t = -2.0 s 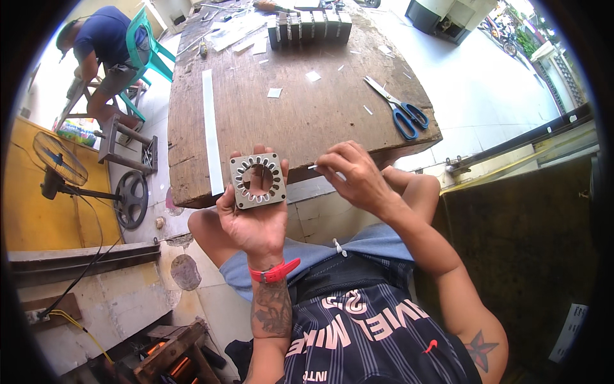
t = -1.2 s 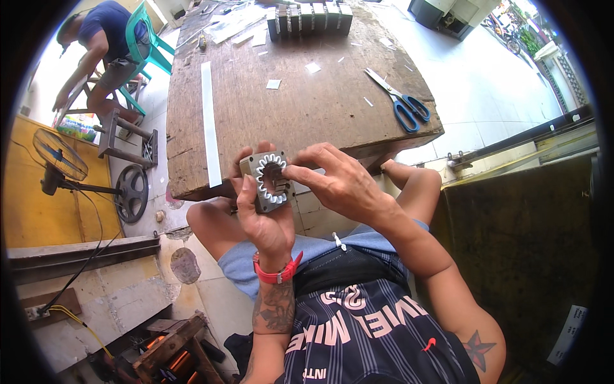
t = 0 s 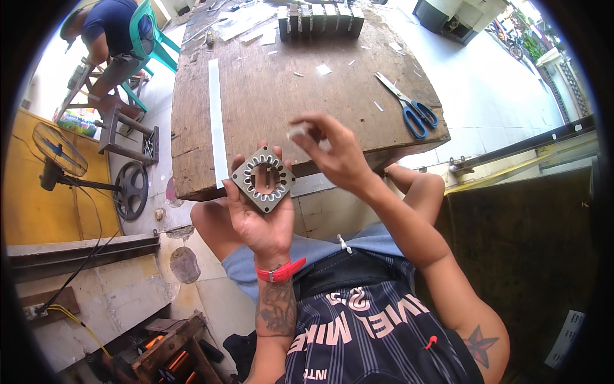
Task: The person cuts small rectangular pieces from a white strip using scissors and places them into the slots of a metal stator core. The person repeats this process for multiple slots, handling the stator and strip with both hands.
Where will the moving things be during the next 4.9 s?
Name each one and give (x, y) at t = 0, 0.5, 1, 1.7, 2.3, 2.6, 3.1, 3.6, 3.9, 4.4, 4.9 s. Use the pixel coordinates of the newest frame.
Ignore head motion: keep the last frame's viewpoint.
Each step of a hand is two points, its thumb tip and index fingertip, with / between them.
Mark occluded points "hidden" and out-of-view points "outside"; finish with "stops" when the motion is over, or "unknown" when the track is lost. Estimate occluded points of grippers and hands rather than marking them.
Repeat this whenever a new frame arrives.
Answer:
square metal stator core: (264, 180) (277, 182) (277, 180) (264, 183) (276, 182) (279, 181) (280, 178) (281, 150) (257, 97) (255, 105) (255, 105)
blue-handled scissors: (406, 103) (406, 103) (406, 103) (406, 103) (406, 103) (406, 103) (406, 103) (406, 103) (406, 103) (408, 106) (392, 123)
small white insulation piece: (296, 132) (300, 174) hidden hidden hidden hidden hidden hidden hidden hidden hidden
small white insulation piece: (323, 69) (323, 69) (323, 69) (325, 70) (300, 174) (296, 169) (303, 164) hidden hidden hidden hidden
left hand: (220, 185)/(238, 155) (239, 187)/(255, 156) (237, 185)/(253, 153) (218, 187)/(242, 154) (236, 190)/(251, 148) (243, 187)/(257, 149) (241, 184)/(259, 145) (271, 153)/(261, 113) (261, 106)/(254, 75) (223, 161)/(200, 150) (221, 169)/(206, 164)
right hand: (298, 138)/(294, 125) (306, 180)/(300, 164) (304, 185)/(298, 161) (324, 67)/(326, 59) (306, 186)/(303, 165) (314, 183)/(299, 170) (311, 181)/(300, 164) (360, 148)/(363, 122) (416, 120)/(421, 109) (422, 123)/(420, 99) (375, 142)/(377, 113)

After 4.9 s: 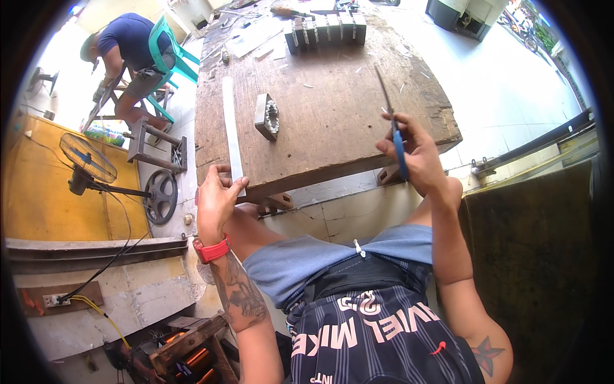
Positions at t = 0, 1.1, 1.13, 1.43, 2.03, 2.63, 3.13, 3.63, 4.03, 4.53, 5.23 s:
square metal stator core: (267, 117) (267, 117) (267, 117) (267, 117) (267, 117) (268, 130) (281, 172) (288, 187) (282, 185) (301, 184) (315, 159)
blue-handled scissors: (394, 128) (325, 196) (325, 196) (323, 193) (388, 118) (405, 103) stops
long white strip: (231, 136) (233, 198) (233, 198) (241, 172) (257, 130) (250, 125) stops
small white insulation piece: hidden hidden hidden hidden (321, 72) (320, 69) (312, 173) (301, 184) hidden hidden hidden
left hand: (241, 177)/(228, 172) (286, 165)/(280, 155) (286, 165)/(280, 155) unknown
right hand: (380, 147)/(382, 118) (314, 215)/(322, 200) (314, 215)/(321, 200) (311, 210)/(318, 197) (394, 137)/(397, 114) (322, 67)/(325, 63) (321, 183)/(314, 163) (318, 194)/(307, 181) (309, 205)/(305, 180) (304, 218)/(319, 159) (311, 197)/(322, 129)

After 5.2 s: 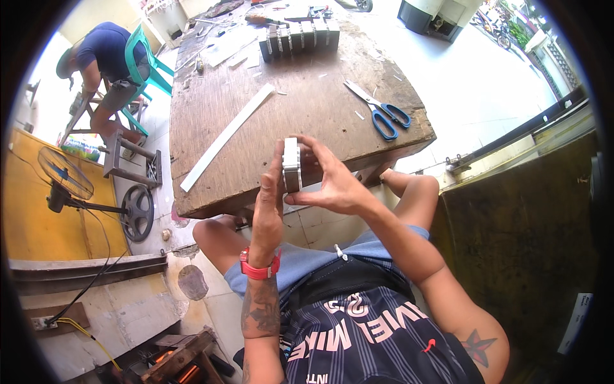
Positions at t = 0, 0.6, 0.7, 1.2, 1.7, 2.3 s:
square metal stator core: (292, 165) (289, 76) (279, 75) (248, 66) (256, 50) (255, 50)
long white strip: (225, 135) (227, 135) (222, 137) (213, 133) stops
left hand: (260, 175)/(283, 145) (259, 152)/(236, 134) (249, 150)/(225, 140) (232, 157)/(214, 141) stops
right hand: (289, 203)/(296, 135) (289, 103)/(287, 59) (282, 102)/(277, 58) (252, 87)/(238, 52) (261, 62)/(250, 37) (469, 86)/(466, 79)

